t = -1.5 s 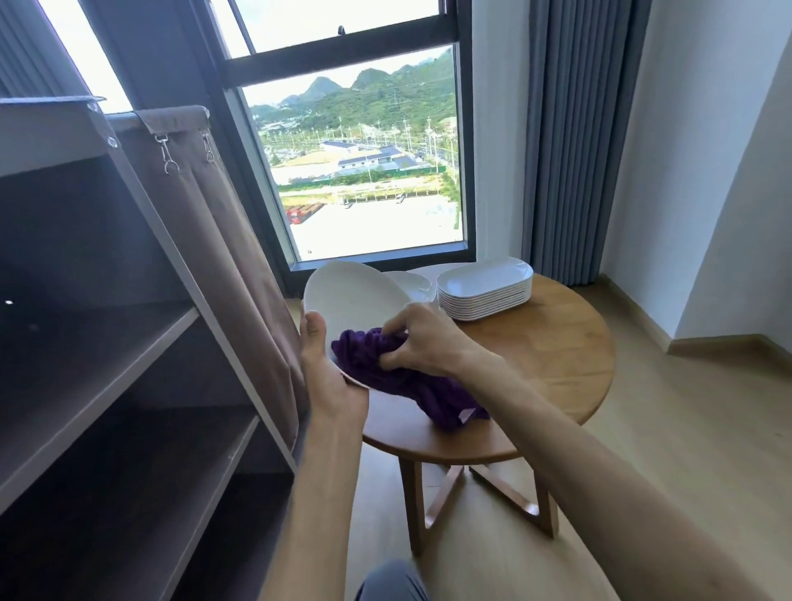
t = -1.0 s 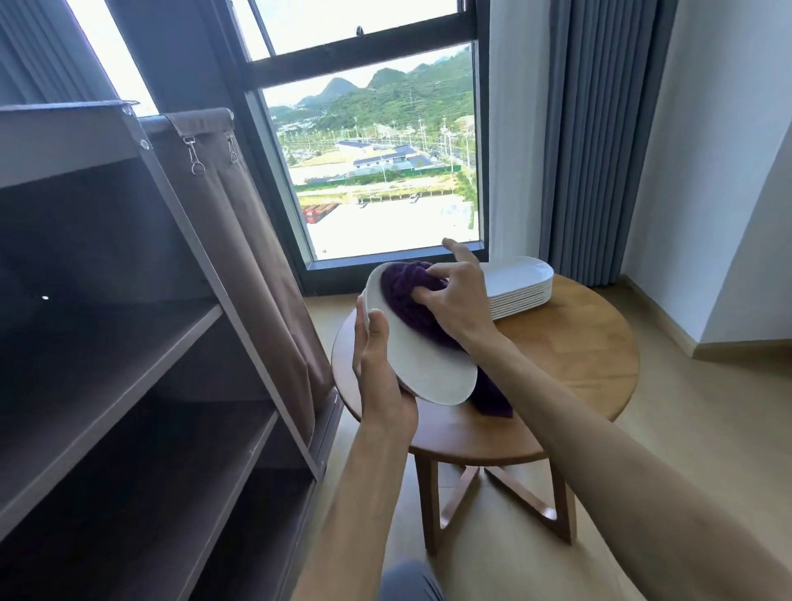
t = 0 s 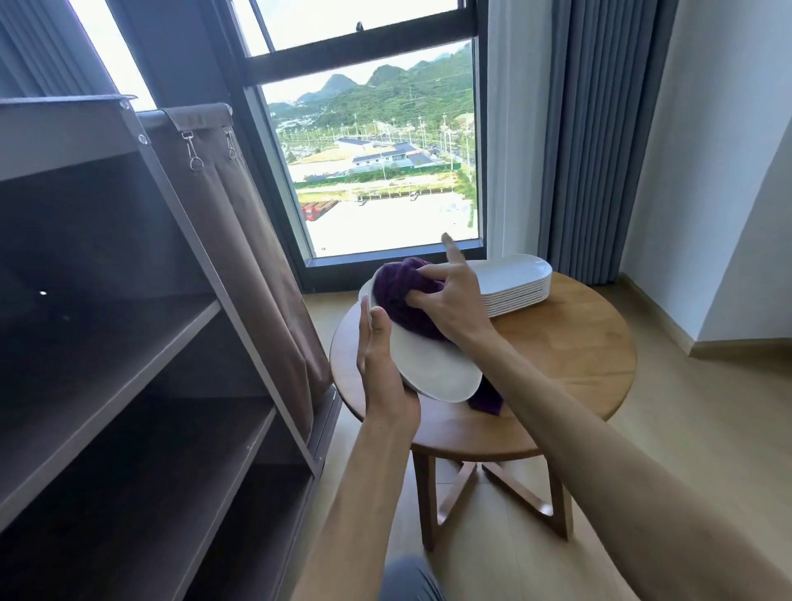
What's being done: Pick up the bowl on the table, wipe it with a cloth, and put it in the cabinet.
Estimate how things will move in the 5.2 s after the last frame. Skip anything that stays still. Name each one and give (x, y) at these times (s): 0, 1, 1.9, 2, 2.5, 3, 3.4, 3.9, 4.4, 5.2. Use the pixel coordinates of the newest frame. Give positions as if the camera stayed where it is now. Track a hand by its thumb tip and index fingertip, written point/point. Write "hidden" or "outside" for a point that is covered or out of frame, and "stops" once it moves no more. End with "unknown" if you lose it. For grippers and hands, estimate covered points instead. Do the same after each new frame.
white shallow round bowl: (421, 340) (402, 343) (446, 327) (443, 337) (440, 376) (430, 337) (423, 291) (433, 331) (423, 307) (399, 313)
purple cloth: (411, 302) (464, 318) (473, 295) (469, 298) (480, 335) (494, 354) (482, 372) (522, 351) (511, 347) (467, 356)
left hand: (386, 305)/(381, 294) (357, 351)/(367, 331) (480, 330)/(476, 322) (466, 324)/(466, 322) (439, 323)/(443, 324) (425, 313)/(425, 304) (381, 295)/(377, 276) (362, 303)/(377, 301) (389, 299)/(384, 288) (418, 330)/(428, 320)
right hand: (405, 297)/(403, 290) (472, 277)/(465, 277) (459, 243)/(459, 251) (460, 241)/(463, 254) (449, 250)/(437, 250) (456, 251)/(463, 292) (494, 263)/(482, 277) (468, 246)/(465, 285) (497, 242)/(487, 284) (420, 308)/(443, 341)

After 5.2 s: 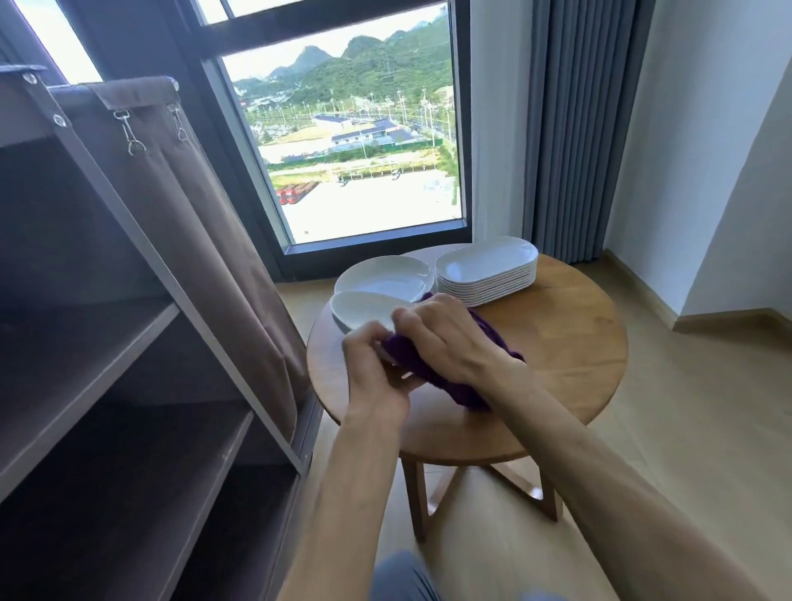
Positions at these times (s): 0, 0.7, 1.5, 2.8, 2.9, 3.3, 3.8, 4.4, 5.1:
white shallow round bowl: (371, 316) (390, 335) (348, 337) (342, 363) (324, 364) (139, 363) outside outside hidden
purple cloth: (448, 366) (429, 322) (418, 401) (457, 383) (458, 390) (469, 375) stops
left hand: (394, 332)/(404, 323) (399, 380)/(394, 321) (349, 378)/(334, 330) (317, 392)/(319, 348) (291, 393)/(300, 349) (52, 395)/(23, 387) outside unknown
right hand: (394, 310)/(422, 345) (410, 275)/(425, 258) (404, 335)/(395, 324) (442, 313)/(445, 314) (430, 313)/(443, 324) (253, 273)/(231, 304) outside outside outside

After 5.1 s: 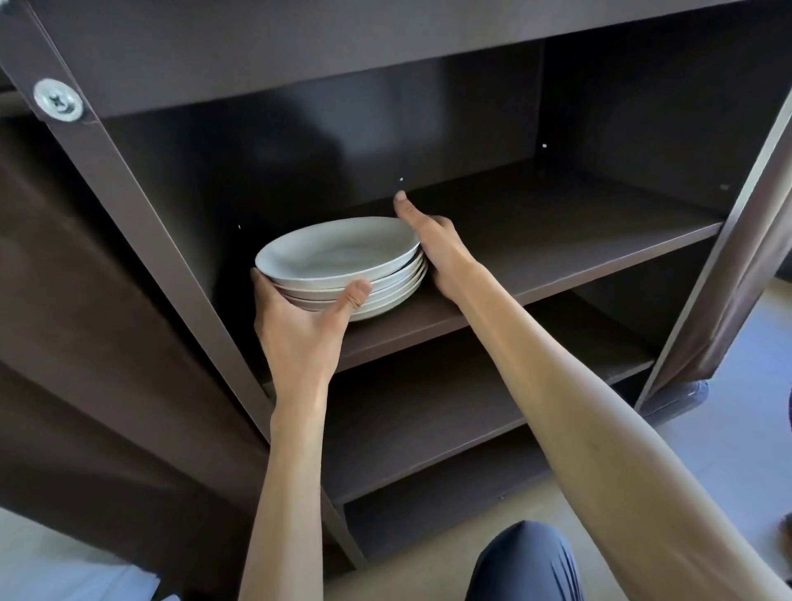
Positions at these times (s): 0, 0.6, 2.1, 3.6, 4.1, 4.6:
left hand: (369, 275)/(266, 255) (360, 273)/(257, 238) outside outside outside outside
right hand: (390, 195)/(387, 225) (443, 196)/(421, 214) outside outside outside outside

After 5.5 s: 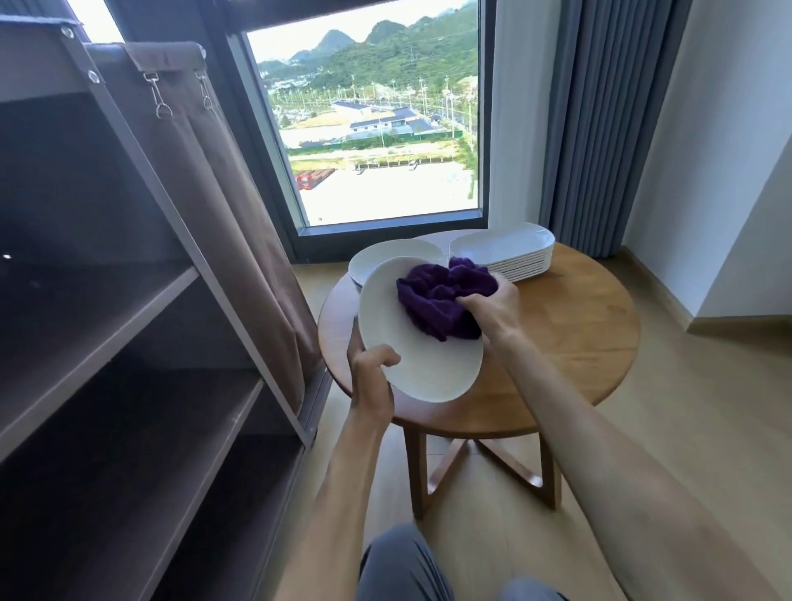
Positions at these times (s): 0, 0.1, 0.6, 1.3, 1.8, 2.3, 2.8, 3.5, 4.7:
white shallow round bowl: (420, 332) (421, 333) (433, 292) (401, 308) (423, 293) (405, 297) (403, 279) (390, 271) (425, 286)
purple cloth: (442, 297) (438, 294) (390, 289) (438, 315) (411, 336) (457, 349) (459, 356) (417, 324) (468, 307)
left hand: (402, 358)/(391, 307) (407, 343)/(395, 300) (359, 278)/(390, 269) (385, 291)/(391, 277) (371, 301)/(392, 284) (375, 288)/(388, 281) (370, 277)/(368, 265) (381, 307)/(378, 293) (379, 335)/(390, 298)
right hand: (453, 303)/(466, 286) (453, 298)/(465, 271) (373, 283)/(370, 267) (414, 254)/(435, 246) (371, 286)/(374, 302) (419, 294)/(418, 279) (422, 333)/(432, 325) (447, 269)/(466, 297) (531, 220)/(488, 224)

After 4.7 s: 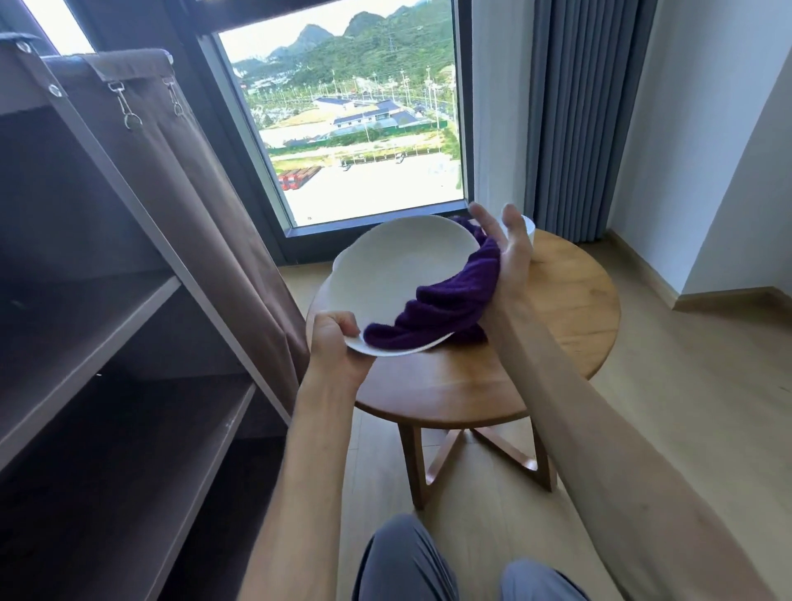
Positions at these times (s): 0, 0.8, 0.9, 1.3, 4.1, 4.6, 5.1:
white shallow round bowl: (403, 283) (418, 303) (419, 289) (418, 288) hidden (410, 294) (422, 260)
purple cloth: (448, 300) (450, 266) (457, 261) (448, 226) (418, 295) (458, 285) (505, 291)
left hand: (361, 333)/(371, 296) (368, 305)/(393, 297) (348, 271)/(393, 281) (381, 279)/(376, 258) unknown
right hand: (503, 210)/(463, 217) (464, 196)/(470, 220) (478, 199)/(480, 219) (483, 212)/(475, 191) (376, 241)/(392, 207) (447, 230)/(441, 247) (500, 243)/(488, 250)

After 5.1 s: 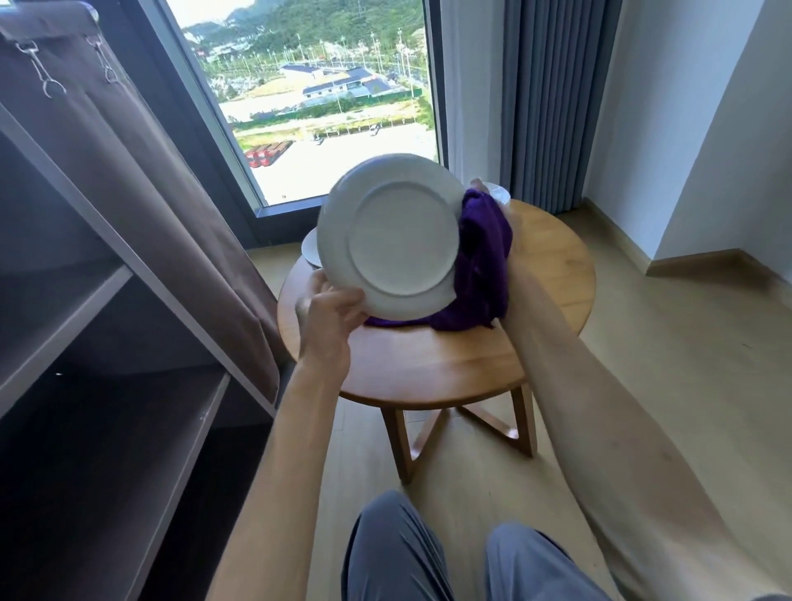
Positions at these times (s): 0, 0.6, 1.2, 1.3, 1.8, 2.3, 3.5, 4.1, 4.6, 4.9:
white shallow round bowl: (391, 237) (361, 280) (398, 277) (374, 263) (271, 267) outside hidden hidden hidden hidden
purple cloth: (479, 266) (431, 324) (412, 278) (426, 286) (301, 368) stops
left hand: (359, 286)/(349, 259) (356, 299)/(364, 263) (392, 303)/(384, 268) (371, 298)/(361, 256) (249, 298)/(254, 251) outside unknown
right hand: (472, 215)/(460, 223) (415, 260)/(395, 282) (389, 258)/(374, 248) (407, 271)/(390, 264) (344, 207)/(343, 229) outside outside outside (232, 304)/(221, 304) (416, 312)/(423, 291)

